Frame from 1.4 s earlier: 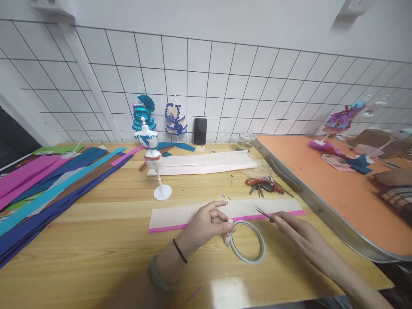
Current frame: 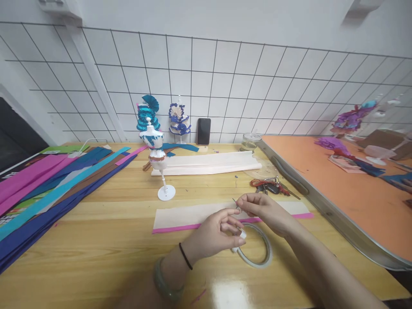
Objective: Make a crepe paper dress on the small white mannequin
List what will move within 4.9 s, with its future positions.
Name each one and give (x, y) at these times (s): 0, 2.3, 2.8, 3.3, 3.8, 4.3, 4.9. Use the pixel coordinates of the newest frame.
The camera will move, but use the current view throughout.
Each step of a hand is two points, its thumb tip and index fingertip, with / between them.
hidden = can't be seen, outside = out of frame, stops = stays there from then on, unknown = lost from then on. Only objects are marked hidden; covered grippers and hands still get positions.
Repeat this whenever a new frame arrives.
white double-sided tape roll: (254, 245) hidden hidden (246, 226) (250, 242) (253, 248) (255, 247)
right hand: (237, 201)/(242, 211) (216, 147)/(216, 146) (219, 153)/(219, 150) (226, 145)/(227, 145) (252, 205)/(259, 221) (243, 215)/(244, 225) (260, 217)/(256, 227)

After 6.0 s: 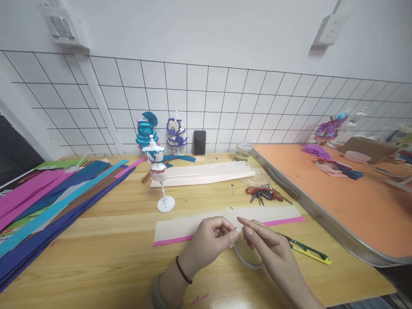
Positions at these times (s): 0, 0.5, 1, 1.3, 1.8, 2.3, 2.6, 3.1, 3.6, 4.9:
white double-sided tape roll: (249, 251) (256, 262) (267, 234) (245, 211) (210, 194) (205, 196) (205, 196) (203, 195) (213, 193) (204, 194)
small white mannequin with teal and brown paper scraps: (158, 167) (158, 167) (158, 167) (158, 167) (158, 167) (158, 167) (158, 167) (158, 167) (164, 167) (195, 151)
left hand: (242, 234)/(238, 239) (231, 224)/(226, 226) (209, 204)/(210, 224) (196, 220)/(190, 218) (169, 206)/(167, 211) (164, 209)/(165, 217) (166, 208)/(168, 216) (166, 190)/(159, 187) (171, 183)/(167, 185) (194, 170)/(193, 166)
right hand: (245, 229)/(236, 219) (244, 238)/(238, 242) (269, 234)/(265, 230) (237, 211)/(232, 208) (206, 201)/(203, 198) (178, 204)/(178, 207) (180, 201)/(178, 206) (190, 180)/(191, 185) (227, 149)/(227, 152) (199, 169)/(202, 173)

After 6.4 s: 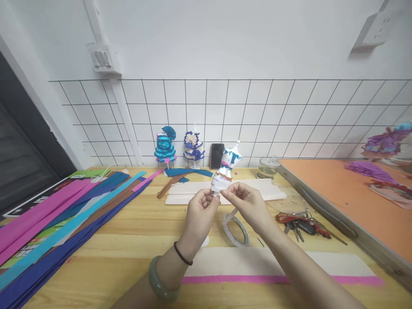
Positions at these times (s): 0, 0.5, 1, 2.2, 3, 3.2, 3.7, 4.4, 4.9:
left hand: (222, 195)/(220, 195) (223, 195)/(220, 195) (221, 194)/(220, 196) (213, 190)/(213, 202) (211, 189)/(212, 191) (211, 188)/(209, 191) (215, 198)/(217, 201) (217, 202)/(210, 196) (207, 199)/(214, 189)
right hand: (222, 189)/(227, 196) (223, 189)/(228, 196) (223, 190)/(227, 196) (223, 194)/(226, 175) (221, 194)/(219, 195) (221, 195)/(218, 193) (222, 190)/(221, 191) (220, 192)/(218, 190) (220, 196)/(217, 193)

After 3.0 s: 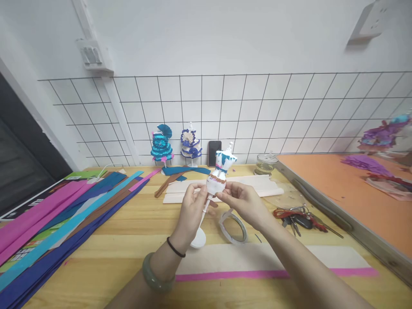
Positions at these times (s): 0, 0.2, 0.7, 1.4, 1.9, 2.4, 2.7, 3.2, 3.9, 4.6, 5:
left hand: (207, 187)/(208, 189) (207, 186)/(205, 189) (211, 196)/(213, 199) (214, 200)/(206, 194) (203, 197)/(211, 187) (205, 195)/(212, 185) (207, 194)/(213, 183) (208, 195)/(211, 185) (208, 194)/(207, 198) (215, 196)/(207, 199) (212, 193)/(204, 197)

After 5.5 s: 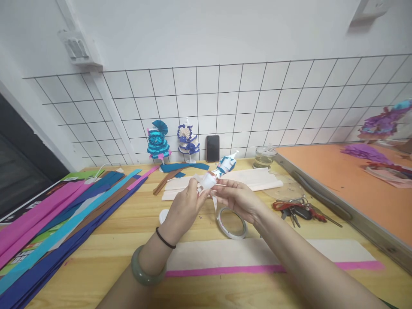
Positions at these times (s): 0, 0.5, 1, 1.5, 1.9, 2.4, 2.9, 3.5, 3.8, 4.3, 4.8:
white double-sided tape roll: (231, 223) (232, 223) (231, 222) (231, 224) (222, 225) (224, 226) (228, 223) stops
small white mannequin with teal and brown paper scraps: (213, 176) (214, 176) (201, 172) (202, 173) (200, 173) (199, 170) (206, 172) (208, 172) (208, 172) (210, 173) (211, 175)
left hand: (208, 191)/(202, 192) (206, 191)/(201, 188) (195, 181)/(192, 186) (194, 180)/(193, 188) (192, 178)/(190, 186) (192, 176)/(189, 183) (195, 178)/(195, 189) (197, 178)/(199, 194) (197, 178)/(199, 198) (199, 179)/(202, 196) (201, 181)/(209, 183)
right hand: (216, 190)/(215, 182) (217, 188)/(214, 182) (208, 195)/(212, 203) (209, 193)/(217, 203) (208, 194)/(216, 205) (208, 195)/(215, 205) (213, 189)/(222, 201) (213, 189)/(222, 200) (213, 188)/(221, 198) (213, 188)/(216, 188) (214, 189)/(211, 188)

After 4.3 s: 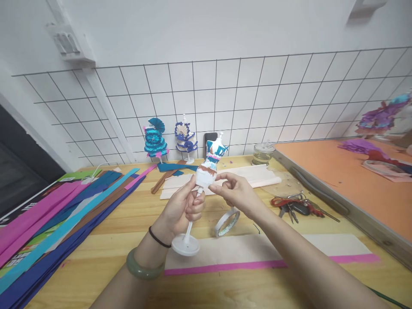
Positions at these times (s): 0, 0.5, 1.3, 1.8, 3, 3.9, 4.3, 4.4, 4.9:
left hand: (197, 177)/(200, 194) (199, 179)/(207, 181) (206, 184)/(210, 190) (208, 195)/(203, 191) (200, 186)/(202, 184) (203, 186)/(203, 184) (207, 189)/(207, 188) (208, 189)/(207, 189) (208, 187)/(202, 188)

